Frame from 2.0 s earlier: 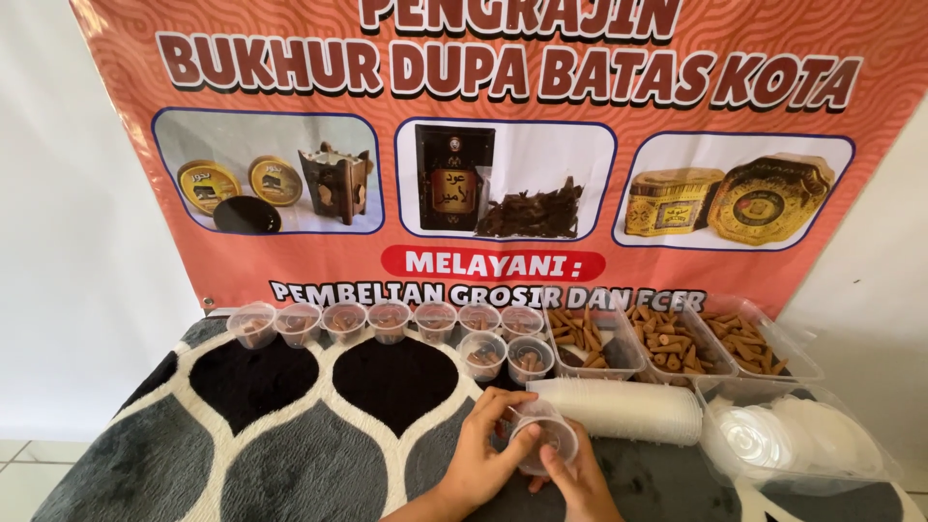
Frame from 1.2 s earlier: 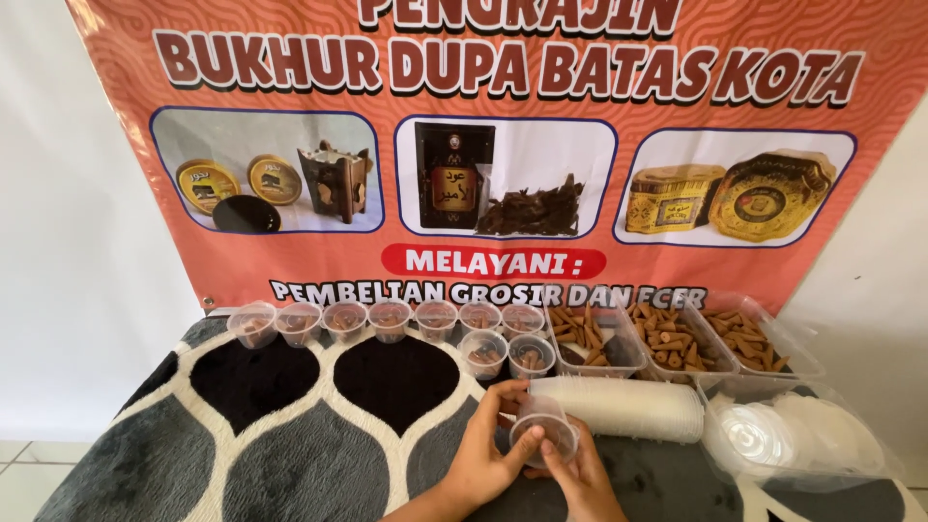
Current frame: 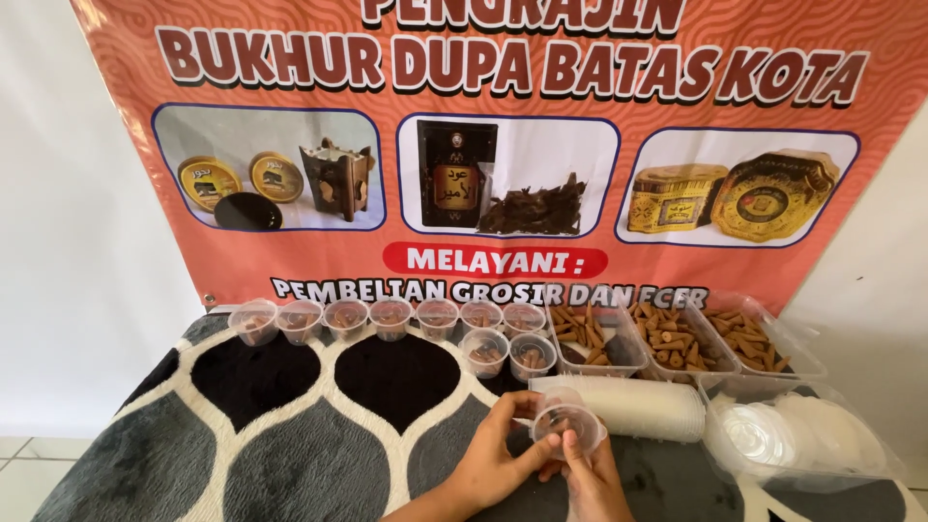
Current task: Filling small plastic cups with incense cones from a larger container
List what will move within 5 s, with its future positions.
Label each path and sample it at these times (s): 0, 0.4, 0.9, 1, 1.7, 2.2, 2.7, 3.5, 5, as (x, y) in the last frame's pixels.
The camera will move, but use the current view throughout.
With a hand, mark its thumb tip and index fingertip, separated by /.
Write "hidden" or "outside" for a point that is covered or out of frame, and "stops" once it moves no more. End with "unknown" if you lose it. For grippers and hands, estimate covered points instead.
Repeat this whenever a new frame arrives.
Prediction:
small clear plastic cup: (566, 432) (553, 438) (557, 436) (557, 438) (564, 433) (550, 435) (552, 440) (425, 409) (434, 348)
left hand: (554, 435)/(543, 401) (548, 426)/(546, 394) (556, 433)/(541, 388) (555, 434)/(544, 395) (559, 443)/(535, 385) (534, 418)/(528, 386) (547, 429)/(542, 404) (416, 447)/(441, 389) (422, 341)/(424, 323)
right hand: (569, 425)/(558, 412) (562, 415)/(546, 406) (565, 419)/(549, 413) (566, 418)/(549, 415) (574, 418)/(556, 410) (552, 426)/(545, 408) (555, 431)/(540, 424) (528, 463)/(513, 484) (522, 473)/(511, 486)

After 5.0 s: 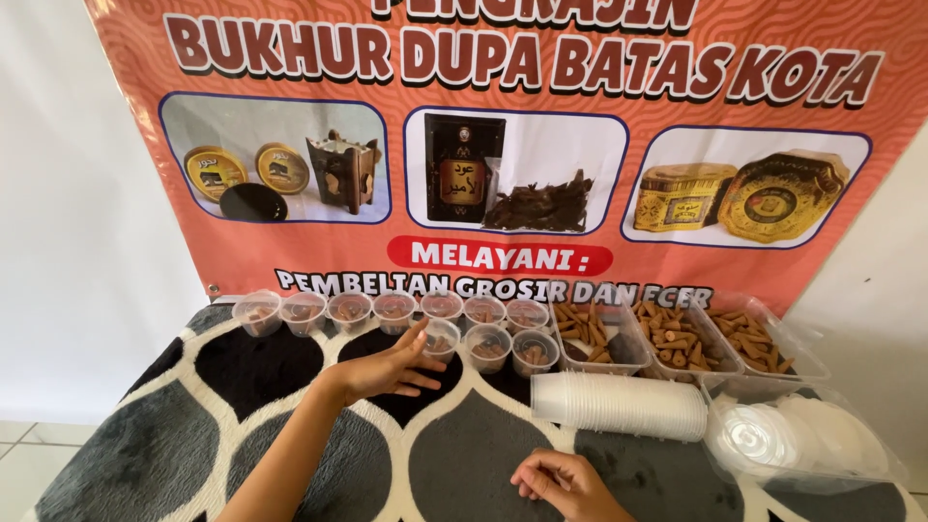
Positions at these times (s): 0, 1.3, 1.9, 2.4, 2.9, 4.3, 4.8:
small clear plastic cup: hidden hidden (538, 398) (536, 399) (515, 396) (501, 400) (501, 400)
left hand: (426, 335)/(428, 317) (440, 367)/(407, 298) (540, 419)/(546, 376) (536, 418)/(539, 377) (514, 425)/(517, 372) (498, 429)/(506, 370) (496, 428)/(507, 371)
right hand: (523, 467)/(511, 480) (540, 445)/(529, 438) (567, 414)/(560, 391) (573, 412)/(564, 391) (578, 416)/(560, 394) (576, 331)/(572, 330) (582, 355)/(573, 355)

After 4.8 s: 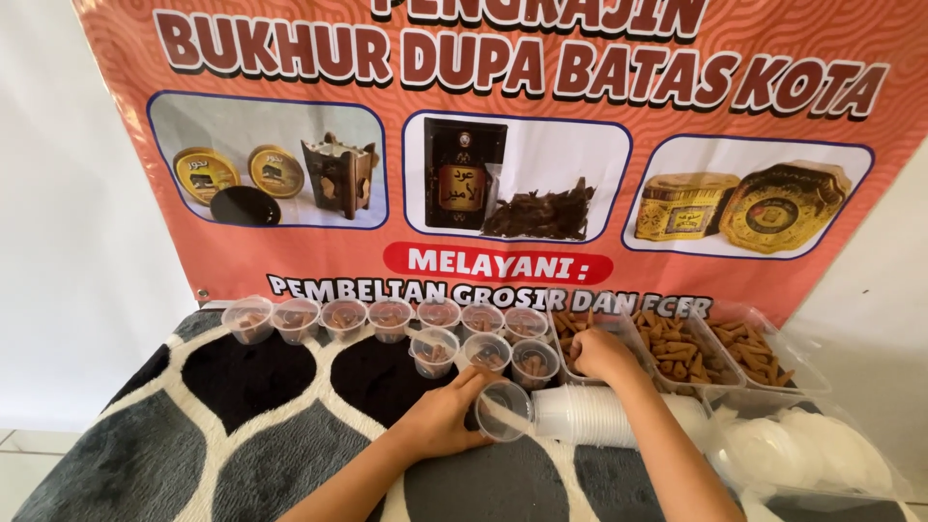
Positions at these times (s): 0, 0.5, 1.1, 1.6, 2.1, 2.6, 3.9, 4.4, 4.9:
brown incense cone: hidden (571, 316) (501, 419) stops
brown incense cone: hidden hidden hidden hidden hidden hidden hidden (544, 378) (508, 420)
right hand: (582, 364)/(573, 364) (579, 325)/(575, 327) (513, 431)/(505, 431) (508, 440)/(504, 438) (505, 441)/(498, 426) (598, 328)/(585, 323) (593, 326)/(581, 313) (552, 395)/(552, 386) (516, 429)/(521, 421)

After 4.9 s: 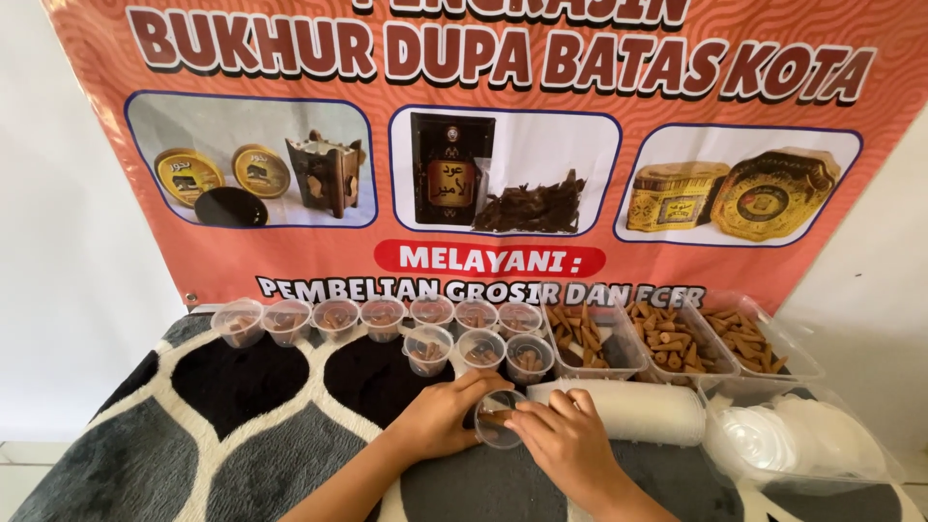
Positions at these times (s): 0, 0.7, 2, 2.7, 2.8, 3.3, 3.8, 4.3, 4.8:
brown incense cone: hidden hidden hidden hidden (579, 324) (530, 341) (483, 400) (486, 406) (492, 403)
right hand: (509, 424)/(514, 417) (498, 440)/(499, 411) (576, 348)/(566, 355) (576, 329)/(578, 331) (578, 326)/(581, 320) (544, 360)/(544, 339) (498, 408)/(493, 401) (499, 416)/(497, 409) (561, 352)/(549, 339)

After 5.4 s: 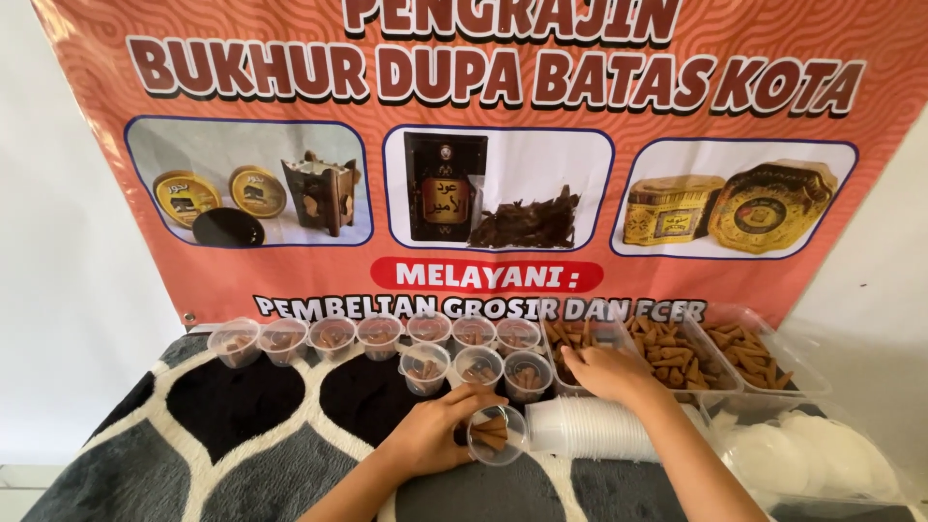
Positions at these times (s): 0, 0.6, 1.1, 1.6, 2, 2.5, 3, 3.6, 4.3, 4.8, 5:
brown incense cone: hidden hidden (584, 344) (536, 378) (492, 424) (491, 434) (497, 440) stops
left hand: (478, 451)/(505, 401) (475, 451)/(503, 399) (477, 451)/(501, 395) (500, 474)/(506, 398) (501, 473)/(507, 402) (502, 461)/(508, 405) (500, 472)/(507, 404) stops
right hand: (558, 349)/(597, 386) (555, 360)/(597, 380) (575, 362)/(574, 377) (547, 392)/(538, 387) (503, 439)/(491, 443) (492, 453)/(481, 448) (541, 385)/(530, 371) (573, 361)/(608, 397) (575, 367)/(607, 400) (577, 368)/(573, 373) (574, 365)/(575, 356)

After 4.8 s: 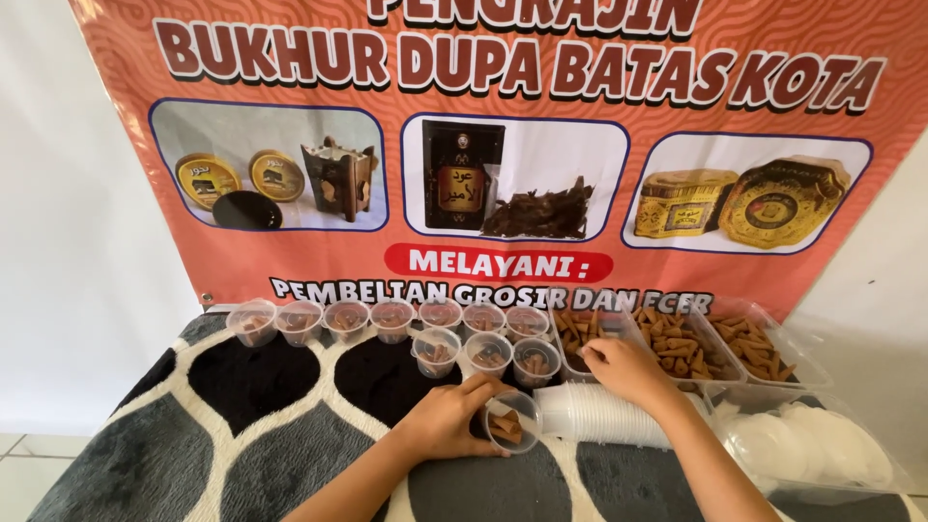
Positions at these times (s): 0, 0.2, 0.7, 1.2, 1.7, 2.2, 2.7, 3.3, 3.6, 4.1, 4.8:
small clear plastic cup: (510, 422) (511, 422) (511, 423) (506, 422) (509, 422) (506, 417) (497, 430) (506, 432) (514, 441) (514, 454) (524, 467)
clear round plastic lid: hidden hidden hidden hidden hidden (755, 440) (748, 391) (525, 435) (517, 433) (516, 448) (525, 460)
brown incense cone: hidden (579, 345) (553, 363) (498, 421) (505, 416) (502, 410) (498, 430) hidden hidden hidden hidden
left hand: (503, 455)/(514, 389) (502, 452)/(514, 388) (502, 453)/(514, 389) (508, 447)/(514, 389) (498, 447)/(514, 389) (492, 439)/(507, 383) (511, 465)/(488, 403) (524, 461)/(507, 398) (527, 473)/(514, 400) (512, 447)/(516, 425) (524, 449)/(520, 439)
right hand: (584, 355)/(579, 360) (581, 352)/(582, 343) (565, 373)/(558, 362) (509, 430)/(492, 428) (635, 406)/(614, 381) (731, 425)/(730, 420) (728, 383)/(727, 396) (533, 473)/(526, 460) (528, 482)/(515, 464) (536, 487)/(522, 464) (543, 444)/(522, 435)

